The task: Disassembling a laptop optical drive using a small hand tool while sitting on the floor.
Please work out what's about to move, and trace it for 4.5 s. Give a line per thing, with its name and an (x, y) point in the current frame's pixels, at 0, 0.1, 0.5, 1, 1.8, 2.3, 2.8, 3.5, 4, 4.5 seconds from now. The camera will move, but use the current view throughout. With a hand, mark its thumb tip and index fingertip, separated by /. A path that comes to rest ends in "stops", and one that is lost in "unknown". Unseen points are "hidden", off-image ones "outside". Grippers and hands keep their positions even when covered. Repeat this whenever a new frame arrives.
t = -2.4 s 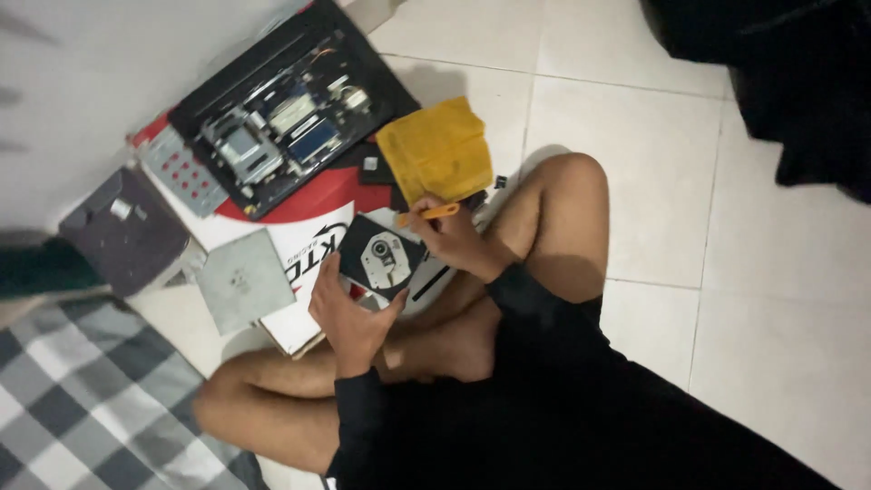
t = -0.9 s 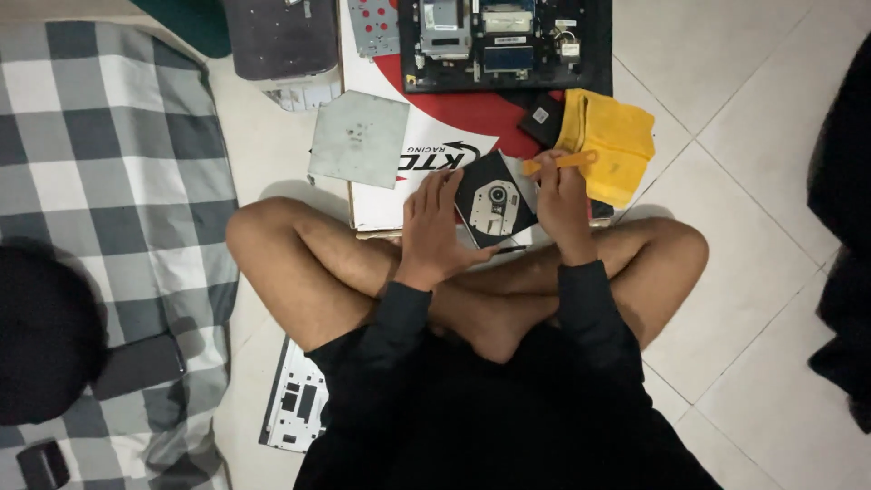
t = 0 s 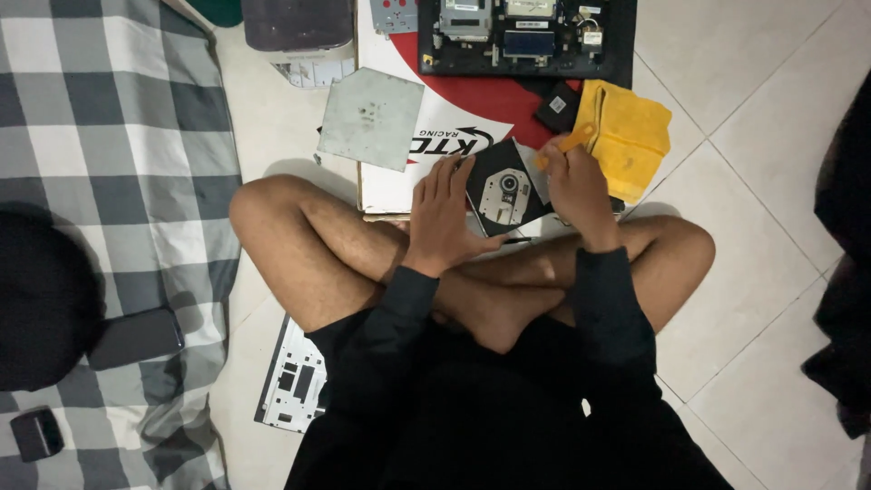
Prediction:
small orange-handled brush: (563, 146) (567, 163) (575, 173) (578, 163) (531, 168) (520, 182) (513, 185) (510, 188) (512, 183) (524, 176)
right hand: (551, 136)/(547, 158) (553, 157)/(560, 181) (565, 168)/(561, 180) (568, 157)/(560, 175) (516, 160)/(509, 158) (504, 188)/(493, 178) (505, 180)/(491, 181) stops

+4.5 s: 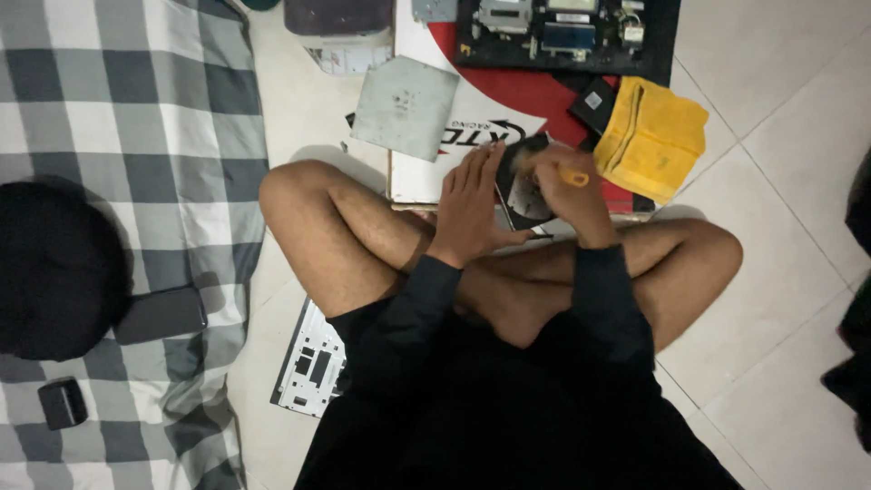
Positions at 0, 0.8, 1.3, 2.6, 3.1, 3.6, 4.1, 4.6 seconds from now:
small orange-handled brush: (555, 170) (549, 190) (551, 186) (545, 156) (542, 158) (538, 177) stops
left hand: (530, 239)/(500, 145) (530, 237)/(500, 146) (535, 235)/(499, 145) (545, 234)/(486, 170) (542, 233)/(488, 169) (542, 235)/(493, 172) (544, 235)/(496, 170) (531, 244)/(496, 156)
right hand: (536, 168)/(522, 172) (536, 179)/(520, 182) (534, 171)/(520, 175) (523, 151)/(511, 155) (525, 157)/(512, 161) (526, 169)/(512, 177) (524, 172)/(509, 176) (519, 164)/(518, 178)

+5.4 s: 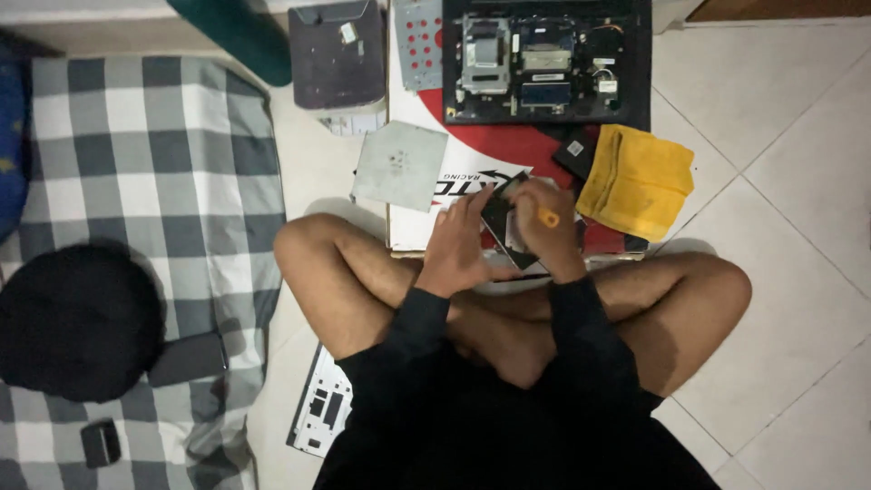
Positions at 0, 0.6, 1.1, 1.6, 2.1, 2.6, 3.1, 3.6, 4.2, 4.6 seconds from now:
small orange-handled brush: (533, 206) (531, 206) (531, 213) (537, 219) (542, 206) (553, 203) (547, 201) (535, 206) (553, 205) (534, 225)
right hand: (517, 201)/(511, 208) (517, 208)/(521, 204) (519, 216)/(518, 207) (524, 215)/(521, 206) (527, 207)/(525, 198) (538, 206)/(540, 199) (530, 202)/(535, 197) (523, 203)/(526, 199) (544, 199)/(550, 199) (523, 216)/(530, 210)

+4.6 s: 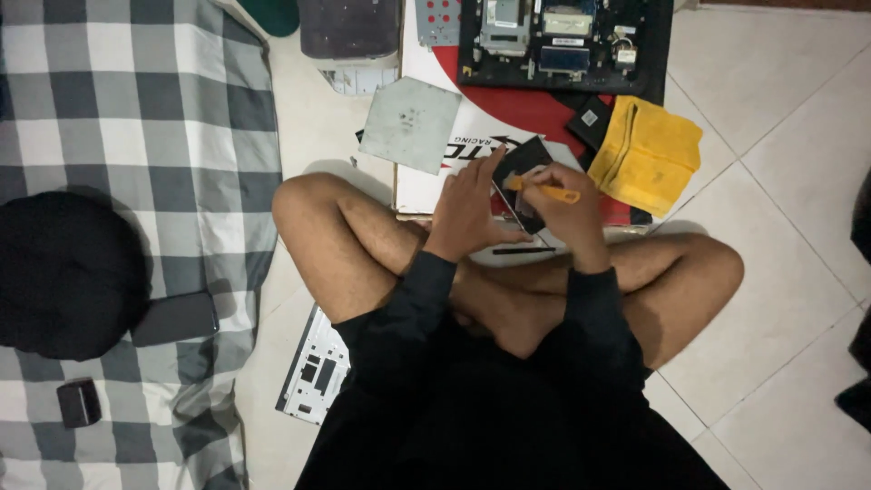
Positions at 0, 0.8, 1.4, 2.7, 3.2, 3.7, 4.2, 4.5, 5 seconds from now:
small orange-handled brush: (542, 189) (564, 161) (540, 177) (544, 175) (543, 183) (541, 183) (549, 177) (544, 171) (538, 142)
black and silver optical drive: (533, 188) (532, 187) (531, 185) (530, 182) (536, 176) (550, 164) (547, 171) (535, 185) (525, 189)
left hand: (531, 238)/(500, 142) (532, 238)/(500, 143) (529, 238)/(499, 143) (527, 236)/(499, 145) (527, 235)/(504, 150) (514, 146)/(509, 114) (544, 222)/(511, 140) (518, 237)/(513, 140) (492, 223)/(510, 137)
right hand: (531, 179)/(539, 173) (546, 164)/(543, 155) (530, 173)/(527, 163) (534, 177)/(527, 173) (532, 174)/(525, 171) (535, 170)/(528, 163) (533, 174)/(530, 171) (533, 161)/(531, 159) (523, 139)/(518, 145)

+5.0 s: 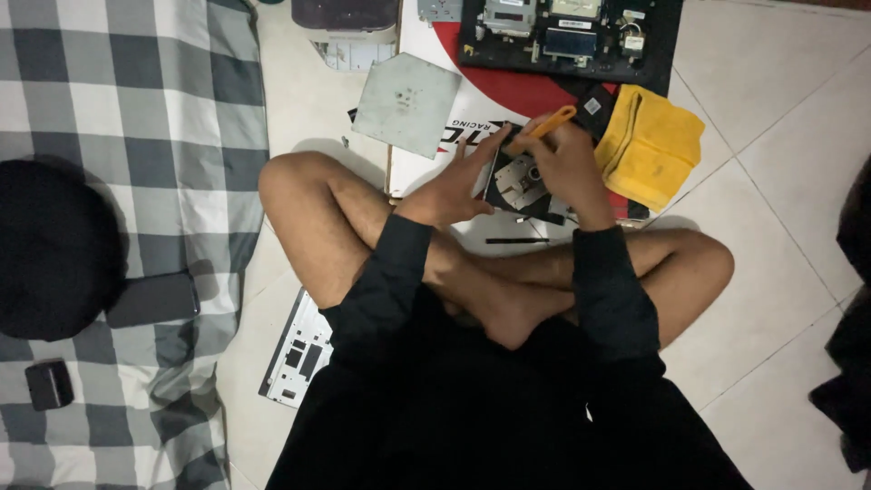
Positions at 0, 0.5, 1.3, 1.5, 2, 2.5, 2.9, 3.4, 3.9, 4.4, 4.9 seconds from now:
small orange-handled brush: (543, 129) (536, 115) (584, 122) (596, 121) (600, 135) (600, 147) (598, 169) (573, 177) (561, 207) (566, 211) (572, 214)
black and silver optical drive: (527, 178) (527, 173) (539, 158) stops
left hand: (491, 212)/(513, 123) (513, 214)/(497, 115) (555, 215)/(513, 127) (552, 215)/(513, 127) (554, 213)/(514, 128) (560, 212)/(517, 128) (561, 215)/(525, 135) (534, 194)/(529, 184) (545, 212)/(520, 138) (549, 211)/(513, 128) (554, 212)/(515, 127)
right hand: (528, 126)/(521, 132) (521, 121)/(520, 123) (570, 132)/(569, 137) (570, 127)/(569, 142) (577, 138)/(580, 153) (578, 153)/(578, 161) (585, 159)/(591, 163) (556, 175)/(562, 172) (549, 203)/(547, 198) (545, 205)/(545, 199) (554, 204)/(548, 201)

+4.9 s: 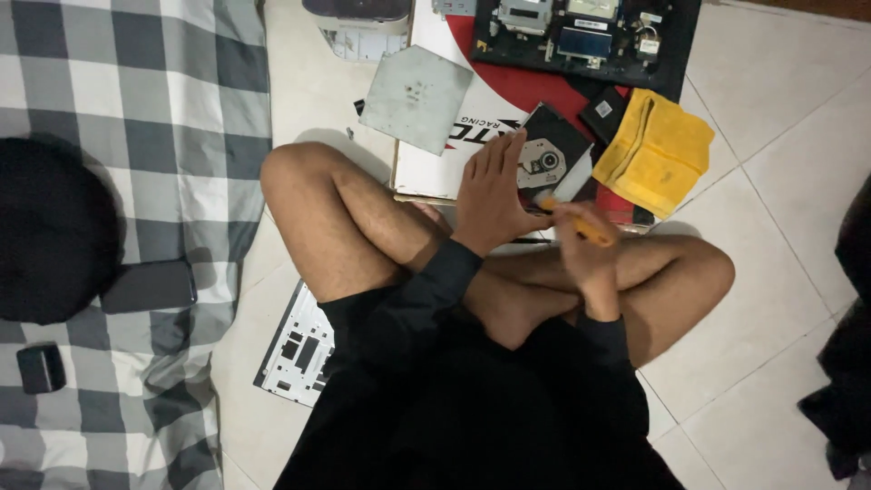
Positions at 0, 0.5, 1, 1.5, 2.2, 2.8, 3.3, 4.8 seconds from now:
small orange-handled brush: (576, 220) (580, 221) (587, 216) (574, 216) (606, 140) (571, 146) (592, 145) (585, 114)
right hand: (558, 210)/(552, 206) (577, 213)/(557, 209) (583, 212)/(563, 210) (573, 208)/(551, 207) (592, 137)/(569, 140) (574, 135)/(549, 142) (590, 132)/(563, 140) (585, 106)/(558, 135)

